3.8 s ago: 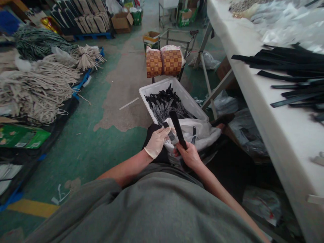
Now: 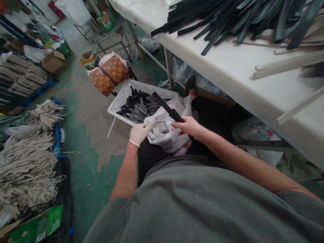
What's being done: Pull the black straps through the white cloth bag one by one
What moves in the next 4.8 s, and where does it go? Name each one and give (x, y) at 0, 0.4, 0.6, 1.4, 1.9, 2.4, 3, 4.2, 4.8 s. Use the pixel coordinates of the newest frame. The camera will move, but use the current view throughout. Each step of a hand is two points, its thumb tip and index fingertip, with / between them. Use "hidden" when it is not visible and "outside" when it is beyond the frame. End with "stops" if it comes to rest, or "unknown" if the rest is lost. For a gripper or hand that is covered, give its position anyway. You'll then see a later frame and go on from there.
black strap: (168, 109) (170, 113) (176, 120) (170, 123) (178, 137) (178, 141) (159, 142) (161, 148) (151, 139)
black strap: (177, 115) hidden hidden hidden (176, 119) (176, 122) (160, 137) (160, 125) hidden
clear plastic sleeve: (158, 124) (165, 133) (158, 133) (164, 130) (157, 128) (155, 129) (132, 132) (125, 142) (137, 141)
left hand: (154, 124)/(152, 129) (172, 135)/(173, 138) (157, 126)/(158, 130) (166, 127)/(166, 128) (156, 123)/(155, 125) (157, 125)/(156, 127) (140, 133)/(141, 134) (139, 145)/(139, 147) (147, 143)/(152, 142)
right hand: (170, 125)/(172, 125) (172, 121)/(170, 126) (177, 123)/(174, 129) (168, 137)/(173, 140) (180, 138)/(183, 138) (182, 142)/(186, 144) (169, 148)/(174, 150) (163, 139)/(165, 142) (156, 145)/(163, 148)

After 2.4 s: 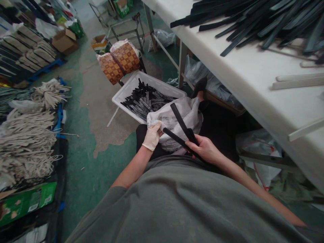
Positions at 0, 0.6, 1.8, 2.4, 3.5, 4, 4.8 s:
black strap: (180, 140) (161, 139) (161, 145) (153, 134) (146, 134) (150, 135) (150, 137)
black strap: (181, 122) (163, 133) (164, 122) hidden hidden hidden hidden
clear plastic sleeve: (159, 126) (135, 125) (126, 133) (139, 134) (124, 128) (132, 132) (137, 131)
left hand: (161, 122)/(160, 123) (144, 127)/(144, 128) (139, 138)/(139, 141) (149, 138)/(153, 138) (137, 132)/(141, 133) (136, 133)/(141, 133) (133, 130)/(138, 129)
right hand: (185, 143)/(188, 145) (170, 146)/(175, 149) (165, 136)/(166, 139) (157, 141)/(163, 145) (154, 140)/(158, 143) stops

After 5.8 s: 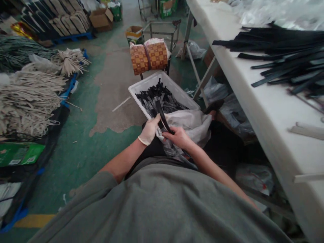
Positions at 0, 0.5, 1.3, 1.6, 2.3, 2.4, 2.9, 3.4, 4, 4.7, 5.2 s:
white cloth bag: (186, 130) (186, 130) (186, 130) (186, 130) (186, 130) (186, 130) (184, 130) (179, 131) (184, 130) stops
black strap: (166, 127) (171, 110) (186, 105) hidden hidden hidden hidden hidden hidden hidden hidden
black strap: (161, 112) (207, 121) (214, 127) (225, 122) (195, 133) (200, 136) (212, 124) (207, 129) (182, 130) (181, 122) (182, 118)
black strap: hidden hidden hidden hidden (206, 130) (209, 125) (219, 128) (212, 131) (190, 133) (189, 126) (190, 122)
clear plastic sleeve: (171, 146) (174, 116) hidden hidden hidden hidden hidden hidden hidden hidden hidden
clear plastic sleeve: hidden hidden hidden hidden hidden hidden hidden hidden (177, 141) (181, 134) (180, 140)
right hand: (163, 134)/(164, 138) (199, 128)/(194, 129) (211, 136)/(205, 138) (222, 128)/(207, 129) (205, 128)/(195, 129) (209, 124)/(198, 126) (211, 127)/(206, 131) (205, 129)/(203, 132) (189, 137)/(184, 139) (186, 129)/(182, 130) (187, 123)/(184, 126)

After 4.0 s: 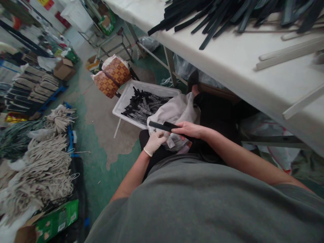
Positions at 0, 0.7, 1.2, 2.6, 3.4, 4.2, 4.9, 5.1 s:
black strap: (163, 128) (157, 121) (157, 117) (165, 135) (156, 139) (154, 134) (155, 142) (158, 143)
black strap: (171, 126) (167, 120) (166, 116) hidden (168, 134) (161, 131) (167, 139) (168, 140)
clear plastic sleeve: (167, 138) (164, 132) (168, 136) (141, 137) (131, 142) (143, 131) (133, 139) (133, 142)
left hand: (170, 137)/(170, 135) (166, 134)/(171, 131) (176, 143)/(178, 144) (146, 133)/(149, 135) (141, 137)/(145, 138) (163, 137)/(165, 139) (139, 138)/(142, 136) (148, 140)/(151, 139)
right hand: (171, 131)/(170, 133) (165, 125)/(164, 127) (164, 119)/(164, 122) (173, 139)/(177, 144) (165, 139)/(173, 144) (157, 134)/(163, 139) (164, 143)/(171, 148) (166, 145)/(173, 150)

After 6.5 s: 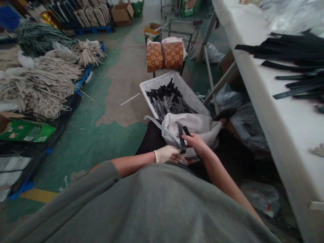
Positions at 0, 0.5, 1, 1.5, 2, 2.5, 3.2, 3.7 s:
black strap: (180, 142) (178, 141) (184, 130) (185, 138) (182, 127) (181, 138) (178, 133) (180, 132)
black strap: (187, 133) (179, 150) (197, 146) (189, 143) (180, 139) hidden hidden (182, 148)
clear plastic sleeve: (163, 130) (170, 131) (172, 109) (191, 106) (191, 108) (176, 133) (185, 113) (186, 124)
left hand: (183, 150)/(184, 154) (166, 131)/(171, 134) (178, 112)/(179, 113) (190, 108)/(195, 114) (197, 110)/(198, 111) (198, 132)/(199, 124) (190, 122)/(188, 122) (193, 136)/(192, 130)
right hand: (182, 137)/(180, 139) (182, 155)/(185, 159) (200, 151)/(198, 152) (203, 147)/(201, 152) (186, 143)/(187, 148) (189, 150)/(188, 150) (184, 152)/(182, 155) (189, 154)/(189, 158)

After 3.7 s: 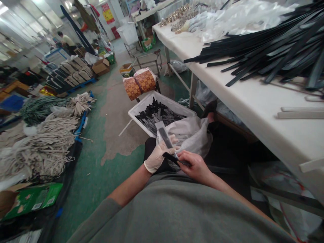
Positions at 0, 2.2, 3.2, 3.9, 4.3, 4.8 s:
white cloth bag: (188, 138) (188, 138) (188, 138) (188, 140) (185, 139) (196, 139)
black strap: (169, 143) (167, 110) hidden (154, 112) stops
black strap: (171, 159) (200, 108) (217, 144) (230, 141) (226, 141) (229, 138)
clear plastic sleeve: (165, 136) (157, 106) hidden hidden hidden hidden
left hand: (173, 145)/(173, 139) (147, 98)/(144, 97) (200, 116)/(203, 118) (182, 136)/(177, 135) (184, 136)/(182, 137) (167, 129)/(171, 126)
right hand: (179, 162)/(180, 166) (195, 106)/(194, 108) (218, 157)/(212, 164) (227, 151)/(217, 155) (223, 151)/(216, 155) (219, 143)/(212, 149)

